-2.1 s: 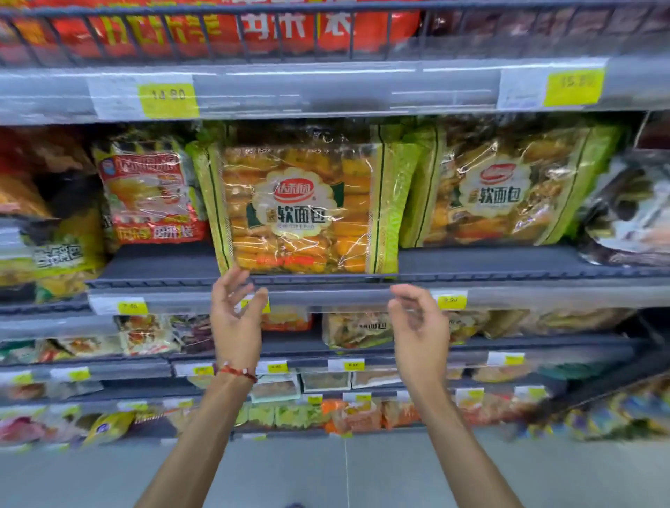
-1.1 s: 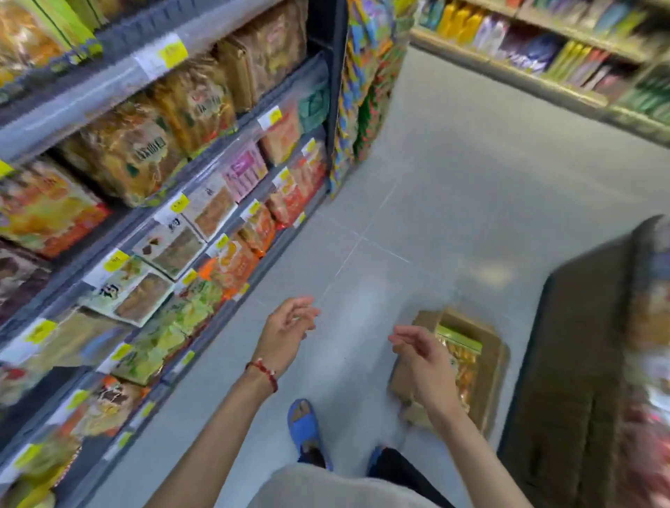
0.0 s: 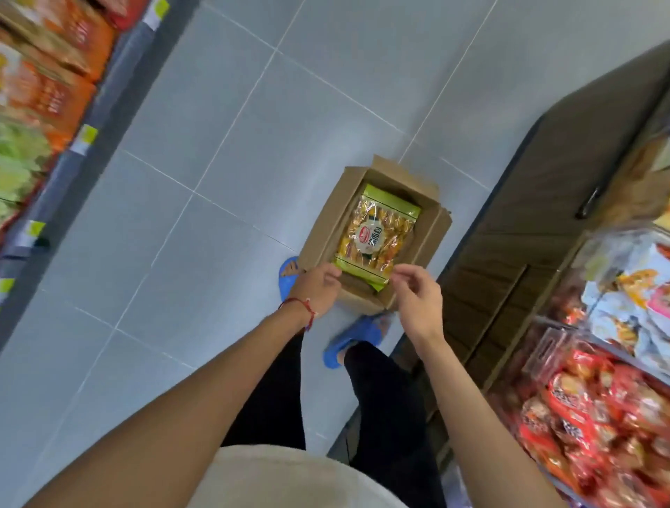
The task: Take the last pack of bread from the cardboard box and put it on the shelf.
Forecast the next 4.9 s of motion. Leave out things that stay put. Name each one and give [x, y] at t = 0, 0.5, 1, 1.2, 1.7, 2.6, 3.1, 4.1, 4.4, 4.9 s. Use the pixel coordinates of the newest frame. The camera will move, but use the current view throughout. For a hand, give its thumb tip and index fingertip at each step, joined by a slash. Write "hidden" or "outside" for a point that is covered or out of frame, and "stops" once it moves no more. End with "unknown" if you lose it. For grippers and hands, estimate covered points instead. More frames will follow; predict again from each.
large green-edged bread pack: [375, 237] [375, 237] [372, 235] [371, 235] [364, 237] [371, 245] [303, 271] outside hidden hidden
left hand: [336, 280]/[343, 273] [356, 262]/[359, 258] [357, 264]/[348, 268] [364, 258]/[350, 266] [356, 252]/[340, 265] [355, 258]/[328, 259] [258, 279]/[238, 267] outside unknown
right hand: [396, 277]/[392, 269] [400, 244]/[395, 240] [388, 214]/[395, 198] [386, 212]/[394, 197] [379, 217]/[389, 202] [403, 230]/[413, 216] [362, 263]/[377, 237] unknown

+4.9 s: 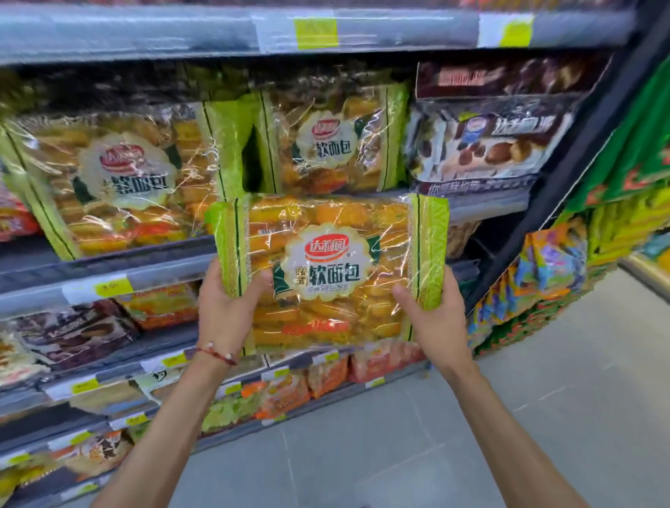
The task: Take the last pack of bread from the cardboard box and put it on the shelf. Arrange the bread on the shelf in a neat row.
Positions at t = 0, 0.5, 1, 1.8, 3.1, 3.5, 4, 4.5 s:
large green-edged bread pack: [330, 270] [340, 155] [341, 156] [349, 147] [345, 155] stops
left hand: [270, 270]/[244, 246] [293, 156]/[241, 148] [297, 158]/[261, 140] [323, 147]/[306, 124] [272, 132]/[287, 103] [280, 140]/[280, 97] [297, 136]/[252, 124] [304, 145]/[259, 124]
right hand: [396, 284]/[417, 256] [399, 154]/[436, 136] [391, 155]/[404, 141] [383, 154]/[380, 123] [396, 106]/[403, 101] [404, 116]/[417, 84] [405, 121]/[426, 109] [396, 136]/[417, 112]

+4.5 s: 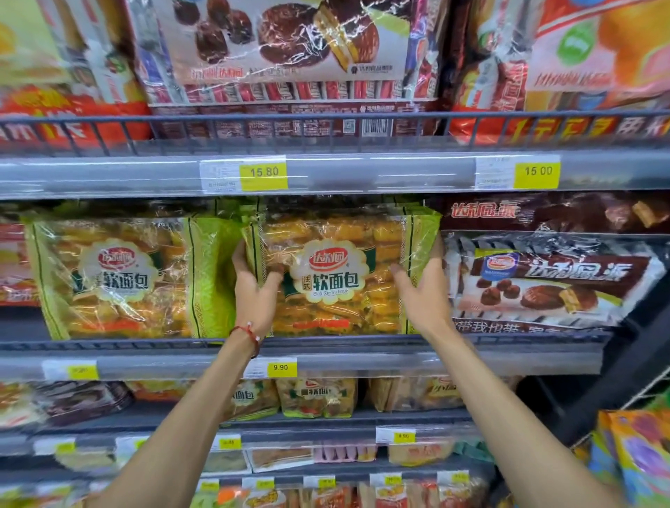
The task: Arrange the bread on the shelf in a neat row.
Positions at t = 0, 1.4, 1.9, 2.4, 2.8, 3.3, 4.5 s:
left hand: [281, 264]/[240, 239] [278, 307]/[241, 281] [203, 311]/[207, 287] [91, 277]/[90, 273] [41, 231]/[16, 222] [28, 234]/[32, 232] [69, 272]/[60, 265]
right hand: [393, 263]/[426, 237] [380, 331]/[412, 288] [254, 332]/[257, 306] [197, 266]/[227, 252] [197, 235]/[239, 228] [201, 236]/[235, 231] [187, 298]/[242, 277]

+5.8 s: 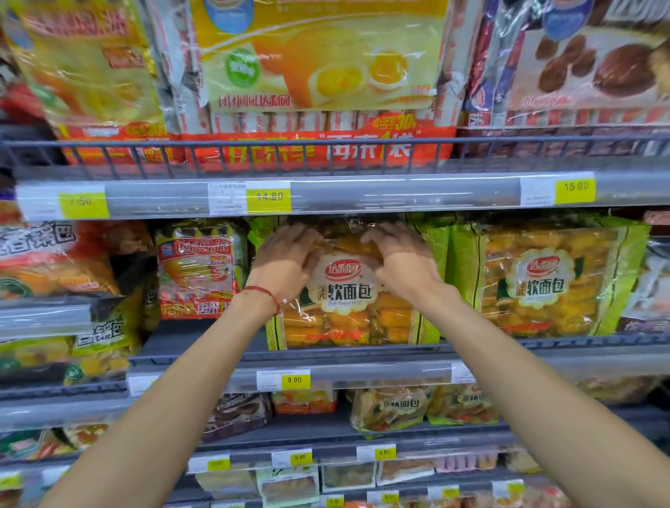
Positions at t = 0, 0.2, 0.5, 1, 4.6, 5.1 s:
large green-edged bread pack: [348, 285] [349, 283] [346, 284] [346, 283] [362, 278] [345, 283]
left hand: [318, 250]/[316, 240] [311, 246]/[303, 240] [286, 239]/[284, 242] [295, 269]/[284, 235] [375, 332]/[382, 323] [342, 324]/[347, 331]
right hand: [365, 259]/[367, 241] [375, 259]/[391, 241] [378, 254]/[410, 244] [397, 267]/[414, 245] [509, 255]/[543, 254] [498, 256]/[532, 255]

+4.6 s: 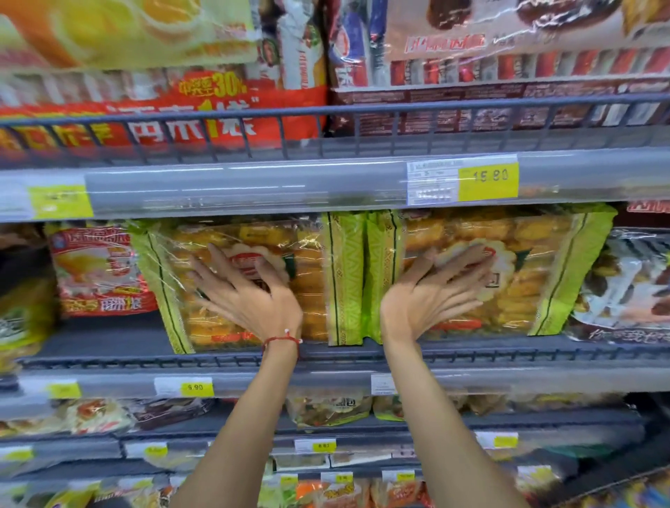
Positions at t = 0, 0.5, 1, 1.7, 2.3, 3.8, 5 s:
large green-edged bread pack: [482, 272] [491, 279] [471, 270] [476, 246] stops
large green-edged bread pack: [256, 281] [257, 281] [255, 282] [269, 224] stops
small clear bag of bread: [403, 407] [403, 407] [403, 407] [403, 407] [403, 407] [426, 396] [425, 394]
left hand: [284, 338]/[285, 331] [253, 326]/[267, 330] [255, 272]/[209, 260] [310, 484]/[306, 448] [388, 443]/[376, 411] [387, 385]/[379, 398] [338, 423]/[327, 414]
right hand: [440, 253]/[485, 251] [433, 251]/[475, 251] [436, 270]/[472, 258] [409, 501]/[400, 478] [449, 442]/[467, 417] [467, 386]/[466, 390] [397, 434]/[395, 425]

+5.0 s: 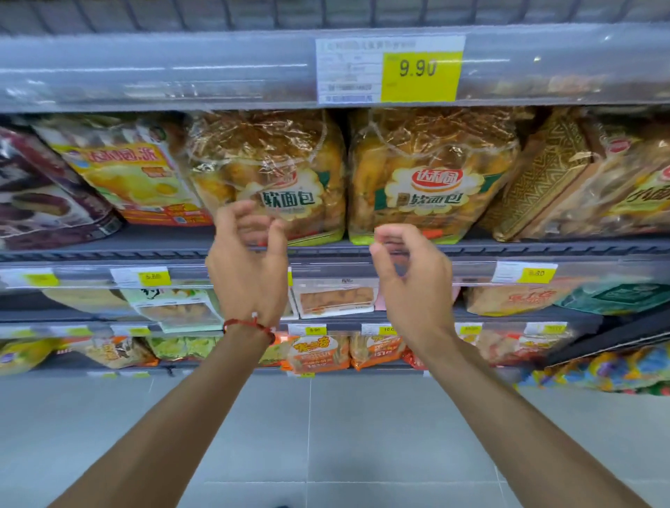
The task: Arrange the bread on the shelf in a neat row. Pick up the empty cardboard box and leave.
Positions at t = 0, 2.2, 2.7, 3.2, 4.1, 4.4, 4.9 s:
small clear bag of bread: [270, 180] hidden hidden [260, 183] [281, 192] stops
small clear bag of bread: [431, 176] hidden hidden [420, 176] [409, 184] stops

